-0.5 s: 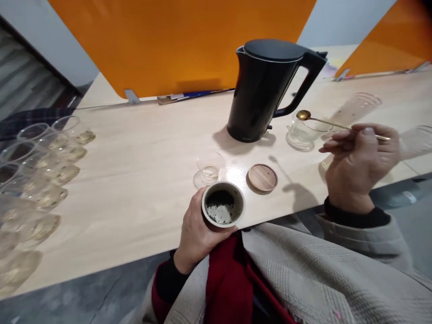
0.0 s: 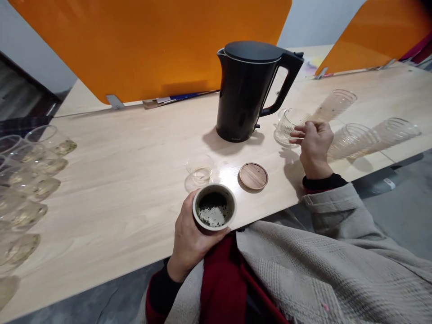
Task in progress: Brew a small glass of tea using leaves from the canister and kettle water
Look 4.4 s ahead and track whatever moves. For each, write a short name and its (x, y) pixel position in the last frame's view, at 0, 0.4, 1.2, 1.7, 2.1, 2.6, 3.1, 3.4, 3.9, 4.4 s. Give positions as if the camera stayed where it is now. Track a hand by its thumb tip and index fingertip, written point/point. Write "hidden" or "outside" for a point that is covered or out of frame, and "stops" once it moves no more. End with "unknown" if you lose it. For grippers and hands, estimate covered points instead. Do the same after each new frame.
grey ceramic tea canister: (216, 209) (216, 209) (209, 214) (209, 215) (204, 229) (168, 141) (181, 140) (188, 139) stops
round wooden lid: (253, 176) (253, 176) (219, 213) (215, 211) (205, 215) (165, 125) (177, 126) (184, 126) stops
right hand: (304, 122)/(311, 122) (269, 166)/(273, 149) (213, 248)/(200, 194) (208, 248)/(194, 196) (245, 233)/(223, 177) (239, 186)/(230, 181) (235, 188)/(228, 181) (235, 188)/(228, 182) (258, 163)/(253, 145) (276, 80)/(282, 76)

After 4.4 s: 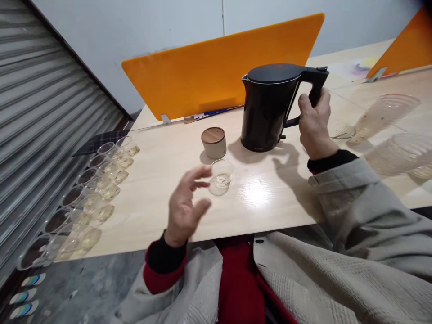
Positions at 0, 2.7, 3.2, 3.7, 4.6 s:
black electric kettle: (269, 108) (276, 168) (278, 167) (287, 147) (275, 110)
left hand: (211, 197)/(206, 166) (283, 202)/(267, 174) (285, 202)/(269, 174) (282, 205)/(262, 170) (216, 198)/(215, 184)

